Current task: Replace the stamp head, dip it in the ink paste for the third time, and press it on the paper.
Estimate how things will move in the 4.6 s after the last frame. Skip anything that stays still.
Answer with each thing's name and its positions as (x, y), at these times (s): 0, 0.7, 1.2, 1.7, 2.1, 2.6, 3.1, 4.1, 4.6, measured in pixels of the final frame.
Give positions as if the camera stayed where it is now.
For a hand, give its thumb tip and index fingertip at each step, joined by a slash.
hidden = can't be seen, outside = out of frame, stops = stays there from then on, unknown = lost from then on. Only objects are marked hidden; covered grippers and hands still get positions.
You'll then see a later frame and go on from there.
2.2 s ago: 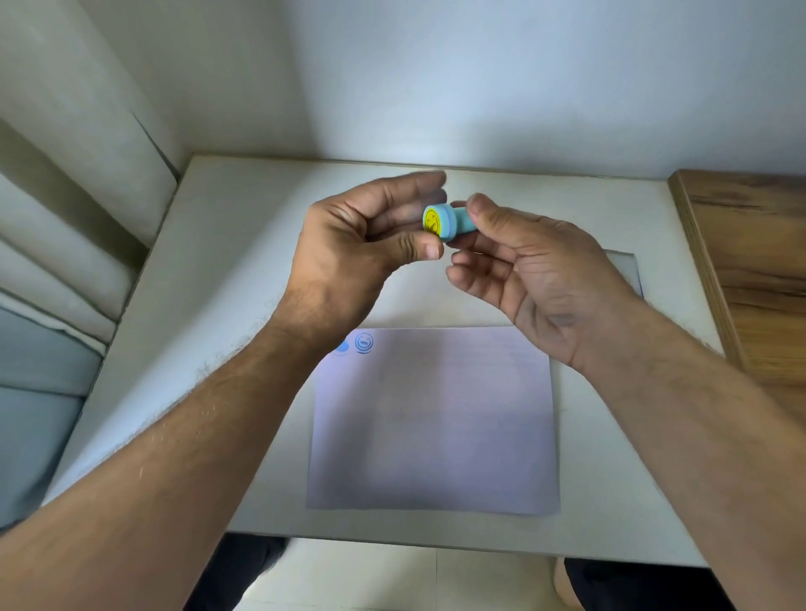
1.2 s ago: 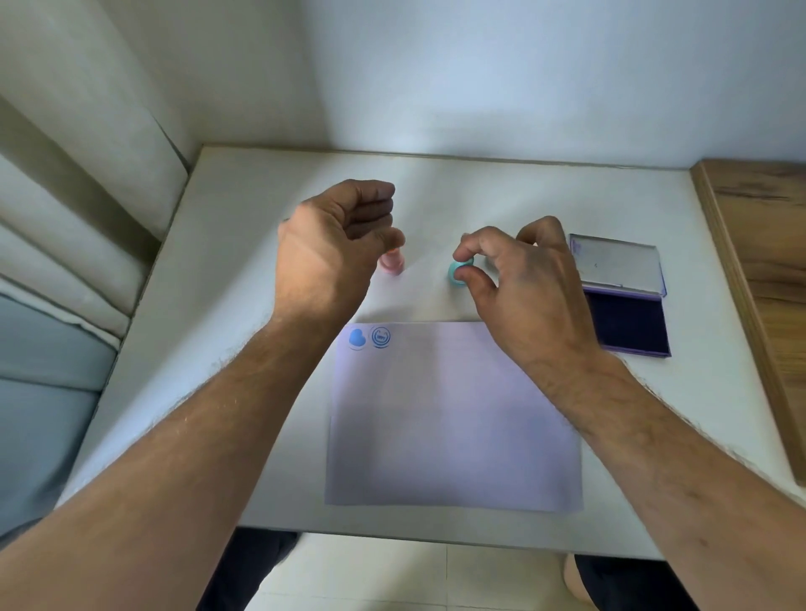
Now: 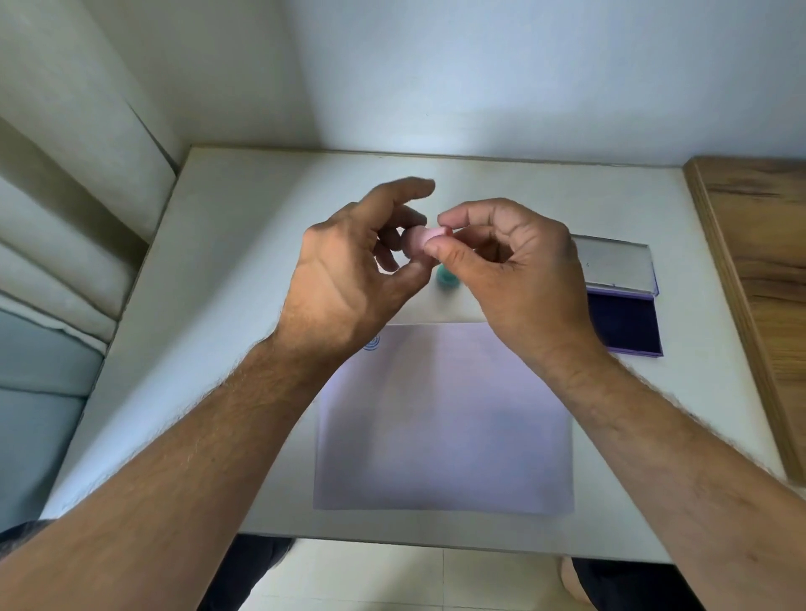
pink stamp: (428, 239) (455, 228) (448, 229) (445, 230) (454, 229) (463, 221) (461, 224) (550, 229) (626, 314)
pink stamp cap: (412, 242) (438, 228) (433, 230) (428, 229) (420, 226) (394, 271) (390, 277) stops
left hand: (436, 245)/(429, 189) (433, 246)/(440, 194) (430, 240)/(430, 200) (433, 247)/(433, 205) (427, 246)/(424, 208) (406, 273)/(393, 262) (400, 272)/(396, 249) (460, 250)/(490, 225) (544, 303)/(574, 290)
right hand: (430, 232)/(440, 224) (464, 204)/(446, 230) (458, 213)/(440, 228) (451, 230)/(446, 221) (459, 232)/(459, 212) (471, 225)/(472, 208) (456, 224)/(463, 215) (555, 234)/(539, 229) (621, 306)/(626, 303)

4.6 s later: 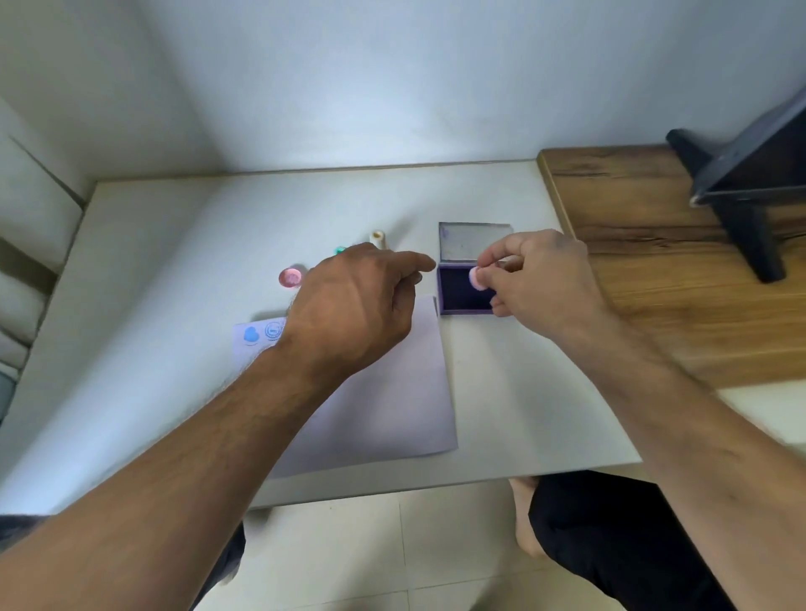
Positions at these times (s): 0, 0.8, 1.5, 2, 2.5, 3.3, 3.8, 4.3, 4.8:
pink stamp: (479, 277) (484, 288) (482, 291) (403, 271) (308, 306) (283, 319) stops
left hand: (403, 273)/(429, 261) (383, 269)/(407, 255) (334, 280)/(358, 266) (265, 289)/(288, 279) (259, 340)/(256, 305) (252, 342)/(257, 318) (253, 342)/(257, 315) (261, 345)/(259, 315) (265, 349)/(258, 318)
right hand: (478, 272)/(481, 269) (495, 275)/(494, 291) (482, 281)/(485, 270) (405, 258)/(408, 249) (323, 290)/(300, 298) (275, 315)/(280, 299) (272, 321)/(279, 301) (278, 322)/(277, 304) (280, 324)/(275, 302)

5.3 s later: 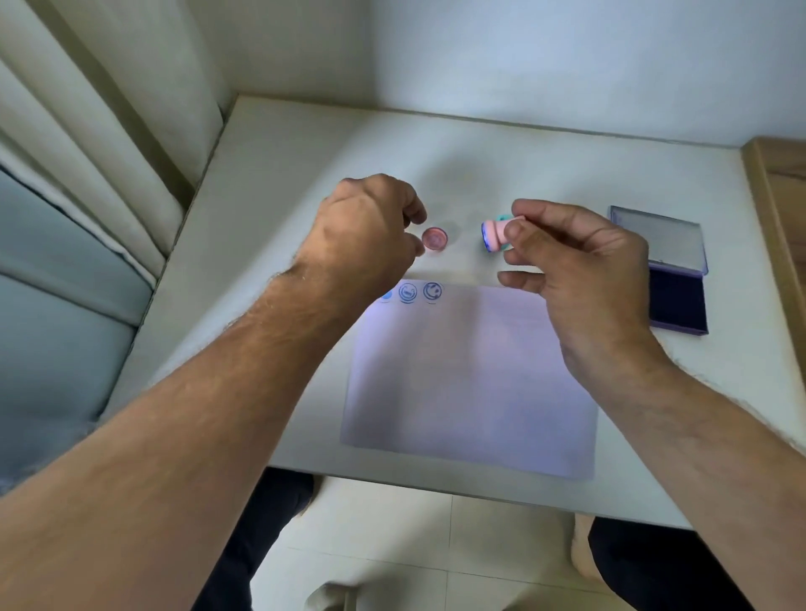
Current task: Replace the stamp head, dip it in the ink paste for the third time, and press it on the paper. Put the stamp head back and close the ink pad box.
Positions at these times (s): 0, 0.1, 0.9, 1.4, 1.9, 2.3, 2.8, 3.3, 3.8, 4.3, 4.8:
pink stamp: (497, 233) (505, 236) (538, 213) (488, 203) (493, 196) (499, 199) (505, 199) (512, 211) (467, 198) (448, 231) (460, 233)
pink stamp cap: (433, 238) (433, 238) (450, 201) (464, 171) (479, 179) (481, 190) (488, 194) (494, 206) (451, 207) (449, 244) (468, 246)
left hand: (422, 237)/(419, 211) (441, 231)/(423, 206) (466, 169)/(467, 163) (459, 164)/(459, 170) (476, 179)/(477, 184) (477, 186)/(493, 179) (476, 197)/(493, 176) (496, 229)/(505, 187) (480, 199)/(482, 192) (458, 223)/(451, 219) (444, 226)/(485, 187)
right hand: (510, 227)/(515, 209) (520, 228)/(525, 210) (560, 199)/(551, 207) (494, 210)/(506, 200) (496, 204)/(515, 204) (500, 207)/(516, 200) (510, 201)/(522, 188) (524, 192)/(515, 214) (544, 174)/(527, 193) (569, 168)/(545, 196) (575, 197)/(557, 213)

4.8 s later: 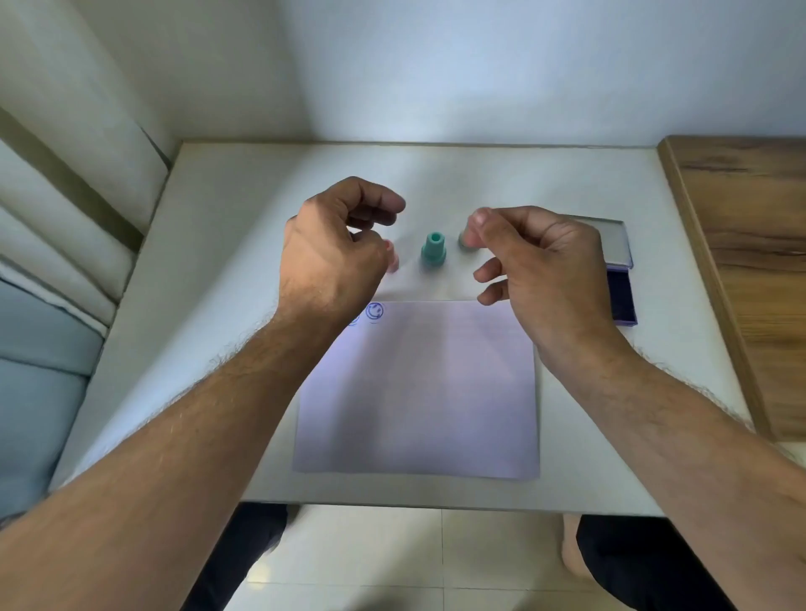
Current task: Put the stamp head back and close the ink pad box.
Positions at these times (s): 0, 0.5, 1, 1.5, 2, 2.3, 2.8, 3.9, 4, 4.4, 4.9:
purple ink pad box with hinged lid: (613, 268) (613, 268) (613, 268) (592, 268) (589, 265) (586, 265) (598, 265) (599, 280) (597, 278) stops
left hand: (366, 251)/(403, 211) (479, 276)/(531, 270) (584, 220)/(587, 196) (554, 246)/(564, 203) (551, 249)/(555, 207) (555, 242)/(551, 210) (560, 233)/(580, 217) (578, 319)/(577, 259) (581, 310)/(577, 254) (572, 298)/(576, 238) (574, 297)/(576, 253)
right hand: (482, 213)/(471, 228) (594, 280)/(609, 232) (551, 333)/(627, 242) (559, 322)/(627, 237) (541, 318)/(619, 242) (540, 318)/(620, 238) (574, 320)/(663, 220) (609, 291)/(600, 243) (621, 289)/(602, 246) (611, 284)/(597, 252) (601, 285)/(589, 260)

